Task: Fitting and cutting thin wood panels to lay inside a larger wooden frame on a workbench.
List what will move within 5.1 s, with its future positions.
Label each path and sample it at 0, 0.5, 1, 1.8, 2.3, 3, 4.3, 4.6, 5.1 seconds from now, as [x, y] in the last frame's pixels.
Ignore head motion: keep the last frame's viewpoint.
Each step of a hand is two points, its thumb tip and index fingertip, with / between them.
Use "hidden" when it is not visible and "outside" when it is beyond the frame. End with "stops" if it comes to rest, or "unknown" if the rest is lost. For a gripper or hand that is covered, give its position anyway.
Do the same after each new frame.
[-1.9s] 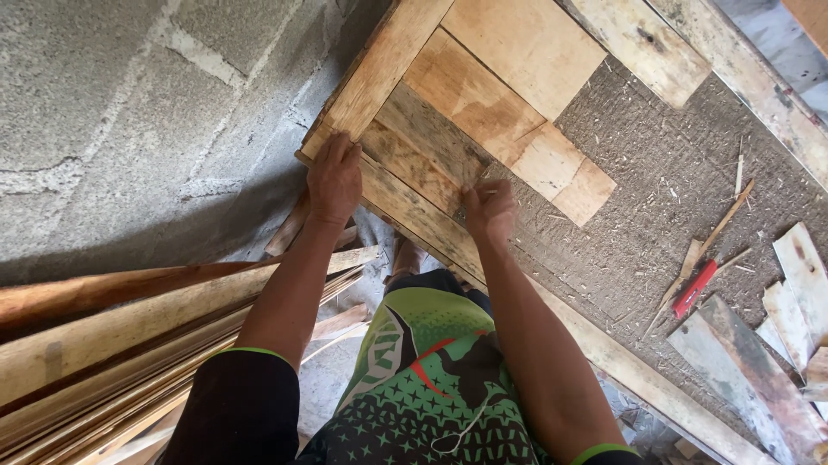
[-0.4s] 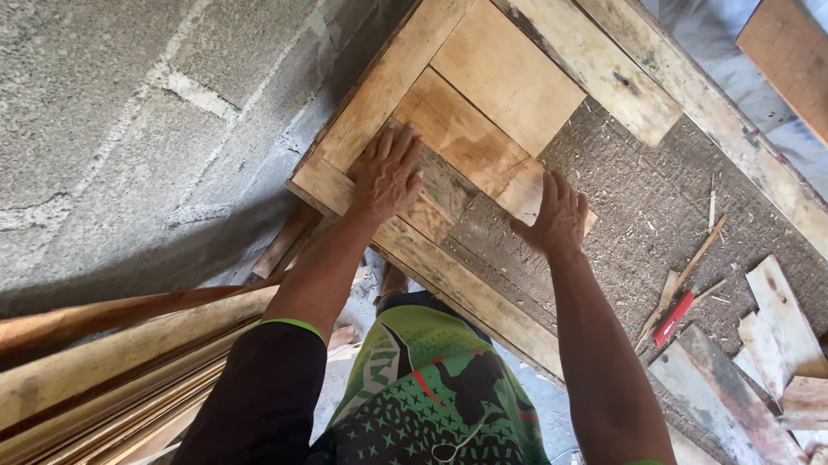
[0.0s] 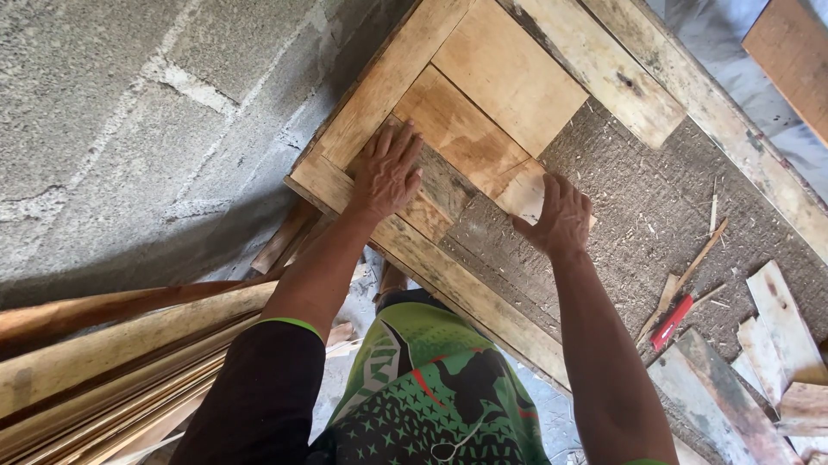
bunch of thin wood slivers: [686, 275] [686, 275] [686, 275] [686, 275] [686, 275] [686, 275] [736, 260] [740, 225] [783, 226]
left hand: [419, 170]/[417, 132] [418, 168]/[418, 131] [418, 168]/[417, 131] [421, 170]/[420, 132] [431, 175]/[429, 134] [545, 293]/[541, 250] [597, 318]/[603, 293] [593, 321]/[603, 291] [588, 315]/[601, 287]
right hand: [511, 225]/[547, 175] [513, 219]/[547, 176] [512, 219]/[546, 177] [513, 220]/[550, 179] [620, 319]/[646, 319] [676, 336]/[681, 348] [709, 283]/[708, 284] [728, 231]/[731, 229] [760, 236]/[751, 237]

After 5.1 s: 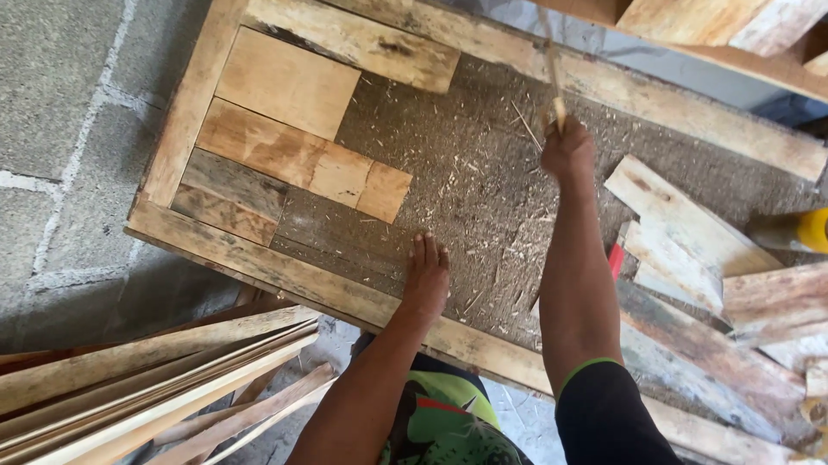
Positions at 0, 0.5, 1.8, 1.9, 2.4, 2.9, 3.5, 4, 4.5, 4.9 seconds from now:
bunch of thin wood slivers: [559, 108] [570, 170] [578, 124] [610, 139] [588, 154] [623, 121] [514, 91] [547, 73] [601, 195] [581, 214]
left hand: [437, 276]/[441, 244] [443, 268]/[441, 242] [458, 270]/[449, 242] [451, 267]/[447, 242] [457, 284]/[449, 242] [447, 269]/[447, 241] [452, 268]/[449, 240] [453, 263]/[453, 234] [455, 265]/[454, 242] [455, 277]/[458, 246]
right hand: [551, 128]/[550, 134] [554, 192]/[557, 212] [579, 151]/[591, 143] [604, 161]/[610, 152] [582, 174]/[593, 180] [599, 129]/[594, 138] [531, 98]/[525, 83] [543, 84]/[552, 105] [608, 213]/[614, 212] [607, 229]/[604, 231]

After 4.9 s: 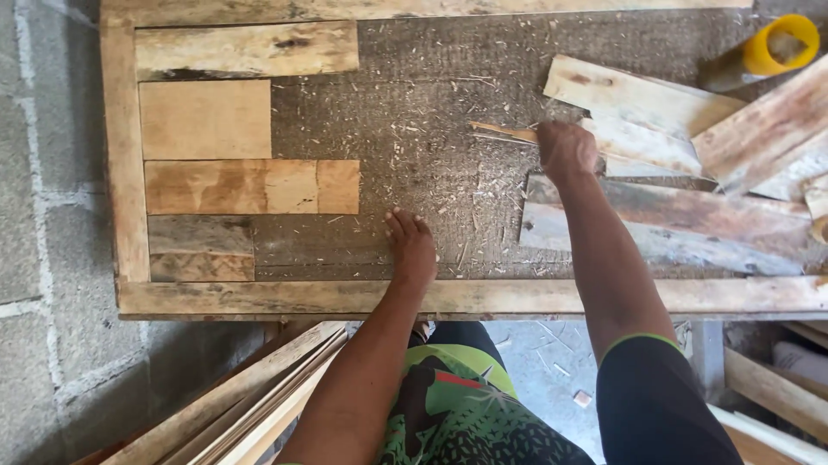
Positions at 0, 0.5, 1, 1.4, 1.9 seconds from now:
bunch of thin wood slivers: [517, 134] [680, 236] [627, 390] hidden hidden
left hand: [420, 242]/[411, 211] [428, 250]/[418, 215] [439, 259]/[421, 217] [420, 267]/[414, 239] [224, 216]/[214, 202]
right hand: [548, 139]/[547, 143] [660, 245]/[665, 242] [606, 376]/[612, 374] [677, 311]/[662, 319] [533, 232]/[560, 224]

